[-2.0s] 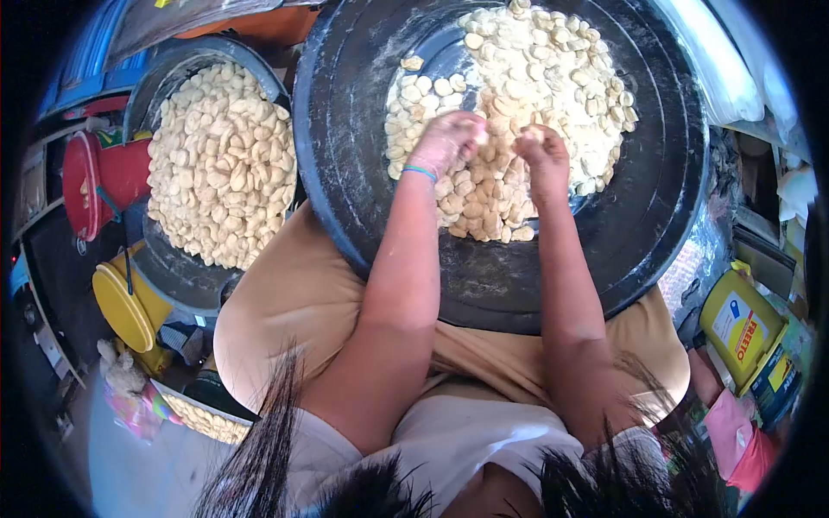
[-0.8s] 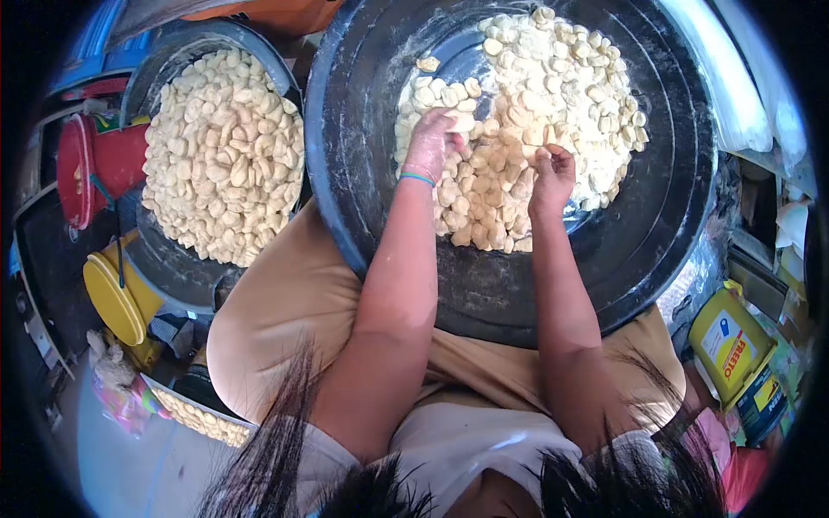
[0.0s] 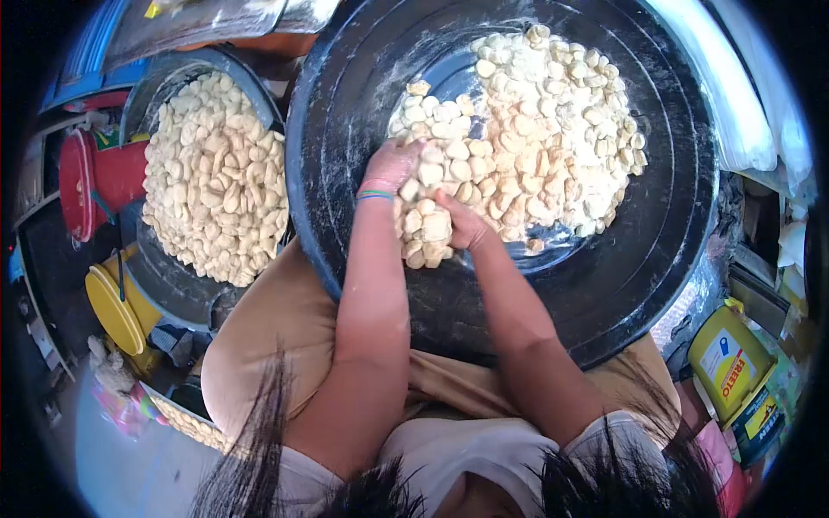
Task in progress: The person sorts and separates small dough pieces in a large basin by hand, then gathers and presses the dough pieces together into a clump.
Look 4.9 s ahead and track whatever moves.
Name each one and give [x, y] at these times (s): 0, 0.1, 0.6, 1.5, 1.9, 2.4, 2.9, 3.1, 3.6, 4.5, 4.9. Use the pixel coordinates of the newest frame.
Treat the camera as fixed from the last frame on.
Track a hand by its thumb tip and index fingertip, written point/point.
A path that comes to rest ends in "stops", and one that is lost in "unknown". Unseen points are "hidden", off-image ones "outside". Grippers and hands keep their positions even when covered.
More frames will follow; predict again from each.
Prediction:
pile of floured dough pieces: [521, 142] [524, 141] [529, 141] [530, 150] [531, 151] [544, 153] [539, 149] [537, 149] [533, 150] [510, 143] [517, 142]
left hand: [422, 142]/[403, 140] [417, 141]/[413, 146] [418, 122]/[414, 121] [503, 191]/[502, 188] [507, 189]/[501, 179] [489, 164]/[493, 171] [468, 154]/[463, 131] [464, 148]/[456, 128] [483, 129]/[483, 131] [429, 133]/[425, 112] [471, 135]/[467, 134]
right hand: [439, 187]/[415, 196] [436, 190]/[437, 174] [431, 275]/[407, 244] [562, 191]/[586, 183] [559, 191]/[585, 177] [500, 193]/[500, 170] [486, 211]/[491, 187] [562, 159]/[566, 143] [536, 139]/[538, 131] [542, 116]/[560, 101] [529, 113]/[555, 96]

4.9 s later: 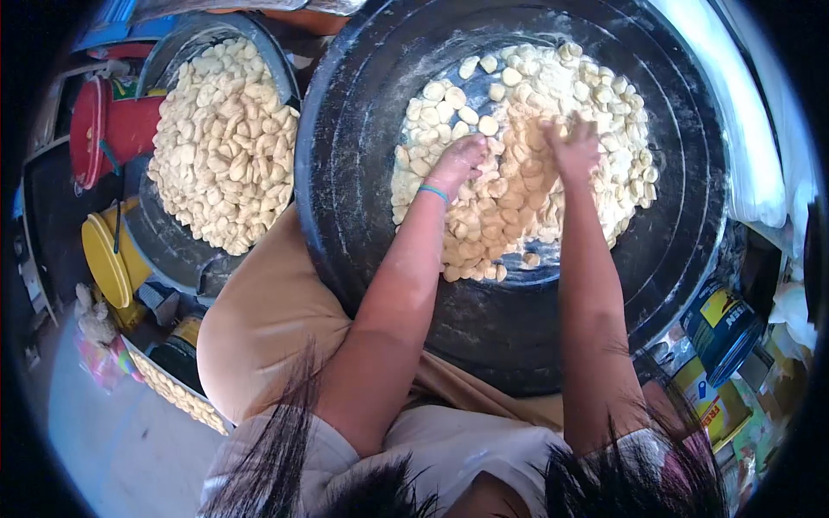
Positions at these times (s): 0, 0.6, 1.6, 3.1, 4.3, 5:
pile of floured dough pieces: [531, 155] [534, 153] [536, 155] [537, 157] [543, 175] [548, 167]
left hand: [486, 141]/[482, 139] [499, 140]/[498, 139] [513, 148]/[510, 144] [426, 105]/[431, 115] [461, 176]/[441, 145] [466, 209]/[461, 203]
right hand: [548, 129]/[577, 116] [511, 156]/[518, 144] [524, 190]/[523, 155] [541, 117]/[546, 106] [533, 228]/[527, 234] [524, 238]/[484, 246]

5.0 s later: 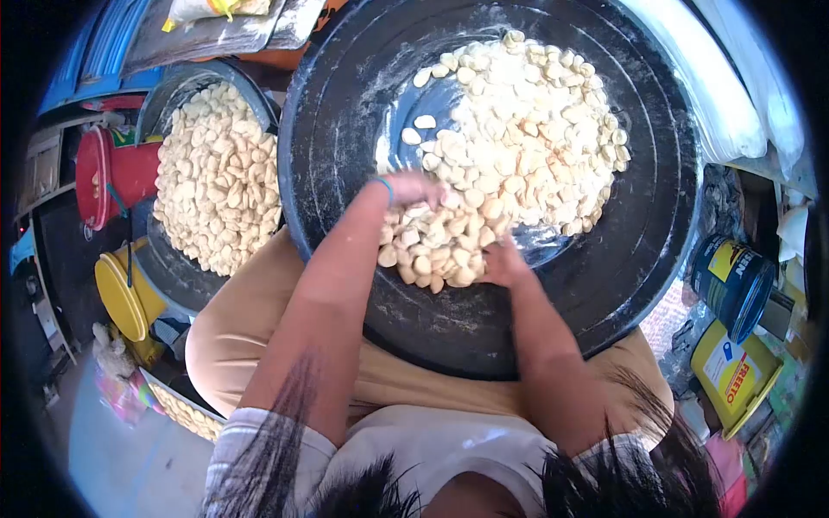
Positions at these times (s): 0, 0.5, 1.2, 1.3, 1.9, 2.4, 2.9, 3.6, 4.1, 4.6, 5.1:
handful of dough pieces: [438, 243] [420, 240] [435, 265] [434, 262] [162, 210] hidden hidden hidden hidden hidden hidden
handful of dough pieces: hidden hidden hidden hidden hidden hidden [449, 220] [431, 233] [426, 262] [437, 270] [408, 220]
left hand: [441, 201]/[438, 199] [432, 182]/[413, 177] [431, 271]/[435, 220] [435, 262]/[442, 219] [141, 216]/[151, 174] [389, 135]/[389, 127] [437, 154]/[436, 138] [427, 162]/[404, 136] [447, 211]/[428, 193] [411, 306]/[430, 245] [392, 227]/[401, 172]
right hand: [504, 222]/[470, 238] [456, 219]/[429, 226] [455, 235]/[429, 242] [458, 229]/[432, 235] [145, 176]/[156, 193] [422, 159]/[443, 129] [491, 183]/[506, 148] [467, 217]/[448, 231] [445, 229]/[443, 237] [435, 286]/[440, 245] [410, 211]/[405, 185]

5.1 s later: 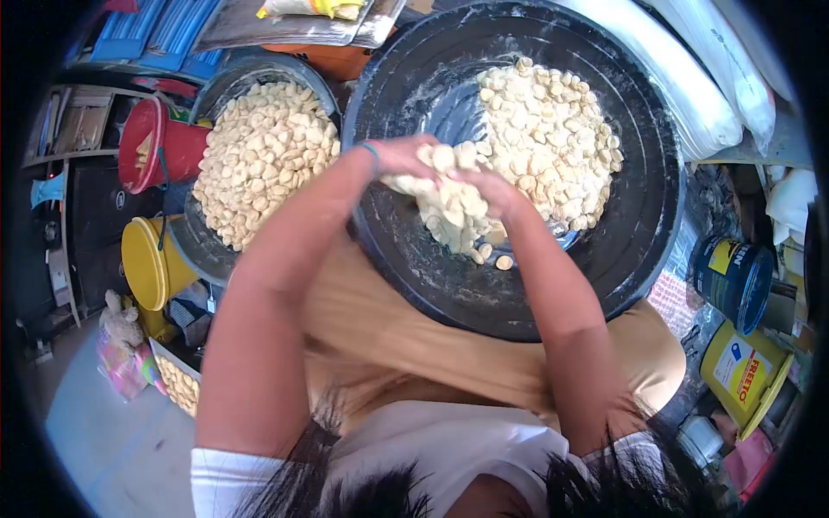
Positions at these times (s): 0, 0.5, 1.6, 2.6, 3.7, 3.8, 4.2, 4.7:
left hand: [433, 187]/[440, 152] [246, 144]/[242, 123] [336, 77]/[330, 80] [361, 83]/[355, 83] [386, 127]/[370, 117] [443, 140]/[426, 129] [485, 191]/[486, 192] [497, 174]/[498, 178]
right hand: [449, 173]/[443, 161] [383, 136]/[380, 138] [346, 92]/[347, 86] [345, 102]/[345, 95] [550, 176]/[576, 161] [509, 198]/[533, 176] [564, 167]/[581, 151] [561, 174]/[581, 162]

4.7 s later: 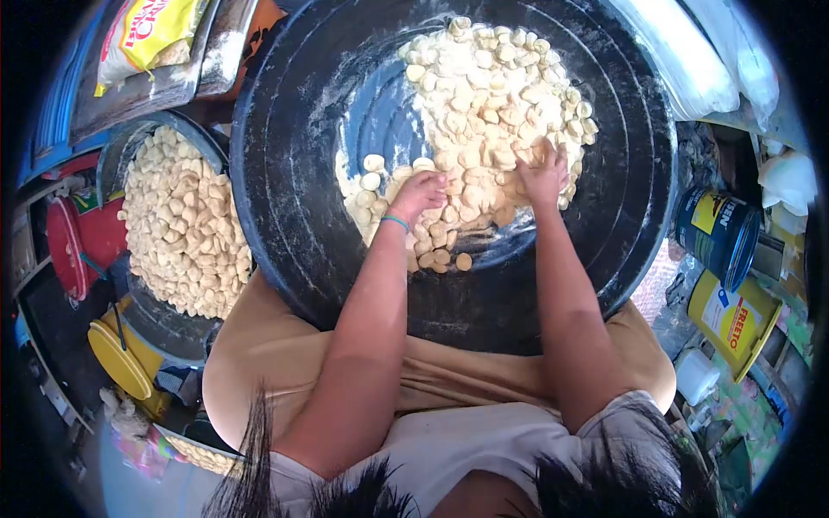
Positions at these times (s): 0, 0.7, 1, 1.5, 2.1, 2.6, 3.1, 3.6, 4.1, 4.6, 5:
clump of stuck dough pieces: hidden hidden hidden hidden hidden hidden hidden hidden hidden [545, 186] [523, 202]
left hand: [443, 178]/[446, 179] [446, 155]/[446, 160] [472, 183]/[474, 185] [451, 161]/[453, 163] [405, 149]/[403, 145] [442, 175]/[439, 165] [419, 145]/[405, 144] [440, 215]/[426, 204] [479, 212]/[473, 200] [546, 186]/[547, 169] [530, 167]/[520, 170]
right hand: [522, 159]/[546, 141] [497, 183]/[509, 164] [476, 199]/[487, 180] [503, 175]/[512, 161] [469, 198]/[462, 173] [453, 181]/[452, 162] [474, 174]/[504, 153] [545, 176]/[570, 175] [541, 183]/[548, 179] [562, 176]/[544, 180] [539, 180]/[522, 175]

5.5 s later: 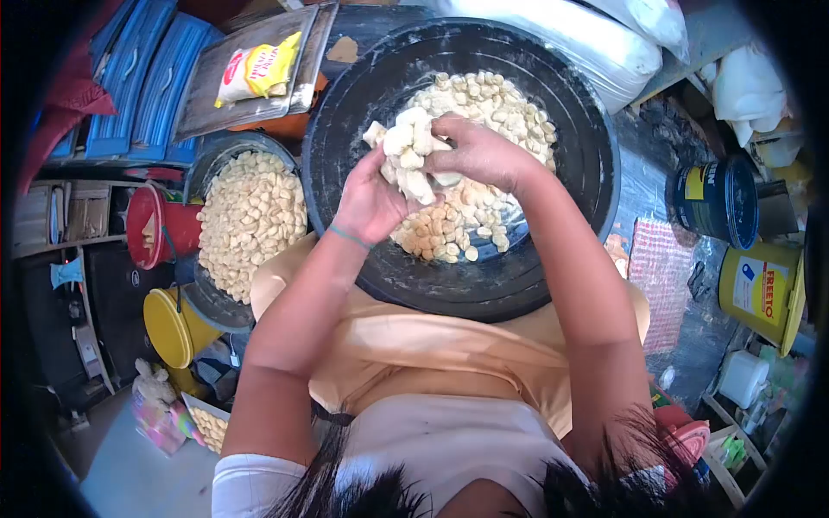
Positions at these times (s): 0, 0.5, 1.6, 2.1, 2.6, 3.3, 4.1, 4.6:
clump of stuck dough pieces: [409, 153] [410, 176] [394, 174] [393, 173] [403, 180] [400, 175] [406, 176] [398, 176]
left hand: [379, 140]/[418, 132] [390, 157]/[428, 151] [395, 163]/[419, 153] [390, 156]/[415, 145] [412, 176]/[426, 157] [392, 142]/[422, 145] [406, 149]/[426, 156] [394, 153]/[415, 155]
right hand: [426, 169]/[419, 143] [451, 189]/[455, 163] [437, 144]/[445, 131] [470, 129]/[454, 119] [447, 148]/[438, 138] [421, 211]/[411, 180] [460, 113]/[461, 110] [452, 126]/[455, 112]

